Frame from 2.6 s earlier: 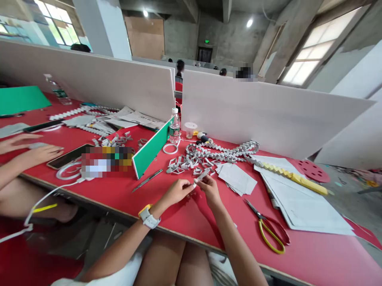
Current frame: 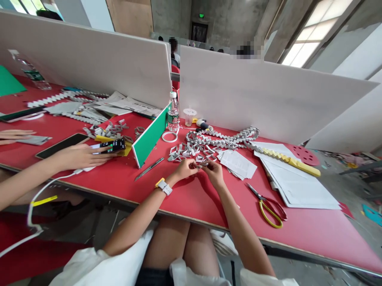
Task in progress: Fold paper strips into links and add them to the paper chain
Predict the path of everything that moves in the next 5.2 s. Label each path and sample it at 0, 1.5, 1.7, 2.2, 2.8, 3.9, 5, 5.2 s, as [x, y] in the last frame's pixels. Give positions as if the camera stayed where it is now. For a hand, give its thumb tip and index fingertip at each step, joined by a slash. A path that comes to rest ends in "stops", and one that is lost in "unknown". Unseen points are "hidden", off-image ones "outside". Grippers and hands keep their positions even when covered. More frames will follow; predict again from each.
right hand: [200, 166]/[201, 164] [204, 162]/[209, 160] [203, 162]/[209, 161] [202, 162]/[204, 160] [202, 162]/[202, 165] [206, 161]/[206, 162] [203, 166]/[204, 166] [204, 168]/[203, 165]

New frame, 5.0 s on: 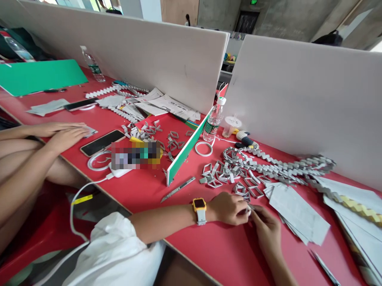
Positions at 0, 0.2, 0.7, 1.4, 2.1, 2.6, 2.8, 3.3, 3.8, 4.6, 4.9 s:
folded grey paper link: [249, 210] [251, 209] [248, 209] [248, 209] [244, 206] [256, 193] [256, 193] [254, 199] [249, 205] [249, 206] [247, 208]
left hand: [249, 214]/[246, 214] [249, 215]/[246, 214] [248, 211]/[239, 210] [245, 205]/[244, 209] [240, 202]/[240, 206] [230, 181]/[230, 177] [226, 176]/[226, 174] [236, 192]/[241, 186] [243, 202]/[246, 199] [243, 205]/[248, 200] [243, 211]/[247, 204]
right hand: [249, 210]/[248, 208] [249, 212]/[247, 205] [250, 213]/[244, 206] [252, 212]/[245, 210] [247, 207]/[245, 213] [260, 201]/[267, 188] [263, 201]/[265, 191] [257, 205]/[258, 199] [253, 209]/[248, 205] [251, 210]/[248, 208] [248, 211]/[245, 211]

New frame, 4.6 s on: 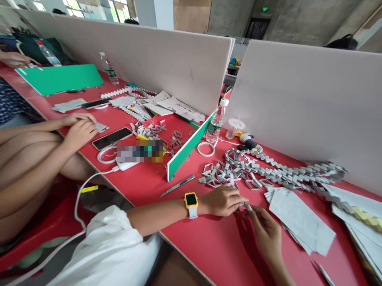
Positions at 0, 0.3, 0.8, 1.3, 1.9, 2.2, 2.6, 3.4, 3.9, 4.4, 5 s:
folded grey paper link: [246, 207] [244, 209] [241, 213] [244, 211] [233, 206] [233, 206] [236, 193] hidden hidden hidden hidden
small grey-white paper slip: [299, 218] [299, 218] [299, 218] [299, 218] [299, 218] [299, 218] [290, 209] [236, 238] outside [234, 273] [231, 268]
left hand: [240, 205]/[246, 201] [240, 211]/[244, 205] [240, 207]/[246, 202] [242, 211]/[238, 205] [235, 196]/[231, 194] [230, 182]/[229, 171] [234, 201]/[233, 200] [231, 222]/[237, 223] [201, 262]/[205, 260] [206, 230]/[206, 219] [206, 228]/[208, 215]
right hand: [248, 211]/[245, 209] [245, 211]/[242, 212] [241, 216]/[238, 211] [246, 214]/[240, 208] [252, 209]/[255, 197] [271, 209]/[273, 198] [276, 212]/[273, 207] [242, 241]/[237, 232] [228, 276]/[218, 254] [233, 241]/[237, 248] [230, 245]/[236, 231]

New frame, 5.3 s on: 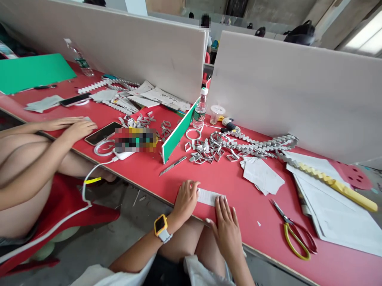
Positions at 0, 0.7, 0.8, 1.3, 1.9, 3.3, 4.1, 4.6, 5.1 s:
small grey-white paper slip: [209, 198] [208, 197] [208, 196] [212, 193] stops
left hand: [196, 190]/[200, 184] [198, 204]/[202, 207] [198, 201]/[201, 202] [201, 196]/[203, 195] [199, 194]/[199, 194] [202, 202]/[205, 200] [202, 193]/[204, 194] [202, 195]/[201, 196] [199, 191]/[201, 191]
right hand: [207, 218]/[214, 199] [216, 206]/[212, 206] [217, 202]/[214, 204] [218, 197]/[218, 200] [222, 196]/[220, 200] [219, 203]/[213, 201] [218, 194]/[217, 197] [224, 202]/[217, 199] [218, 207]/[219, 200]

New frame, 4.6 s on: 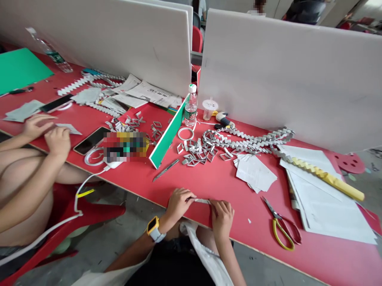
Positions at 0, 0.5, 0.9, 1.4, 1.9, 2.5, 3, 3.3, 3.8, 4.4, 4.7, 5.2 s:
small grey-white paper slip: [202, 201] [202, 202] [199, 202] [201, 203] [200, 204] [204, 170] [212, 169] [217, 169] [221, 164] [222, 168] [220, 165] [222, 169]
left hand: [195, 198]/[194, 199] [192, 196]/[193, 195] [186, 193]/[187, 184] [185, 198]/[192, 195] [187, 219]/[191, 215] [204, 172]/[206, 168] [215, 165]/[218, 166] [217, 175]/[222, 167] [217, 172]/[222, 168] [216, 170]/[223, 168] [216, 167]/[220, 164] [212, 168]/[219, 165]
right hand: [215, 205]/[210, 202] [210, 210]/[211, 203] [212, 214]/[212, 204] [217, 215]/[217, 206] [198, 223]/[195, 208] [204, 177]/[201, 177] [215, 166]/[212, 164] [219, 165]/[218, 161] [226, 163]/[224, 160] [228, 162]/[227, 166] [226, 164]/[224, 161] [226, 165]/[224, 160]

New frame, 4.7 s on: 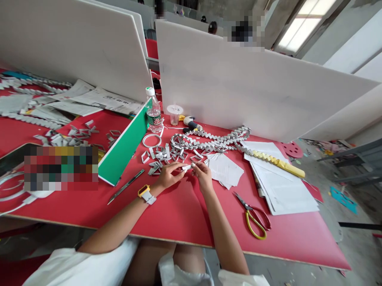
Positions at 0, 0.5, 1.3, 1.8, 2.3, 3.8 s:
left hand: [184, 170]/[187, 165] [181, 171]/[187, 167] [191, 180]/[194, 173] [181, 165]/[183, 164] [181, 164]/[184, 166] [179, 161]/[181, 165]

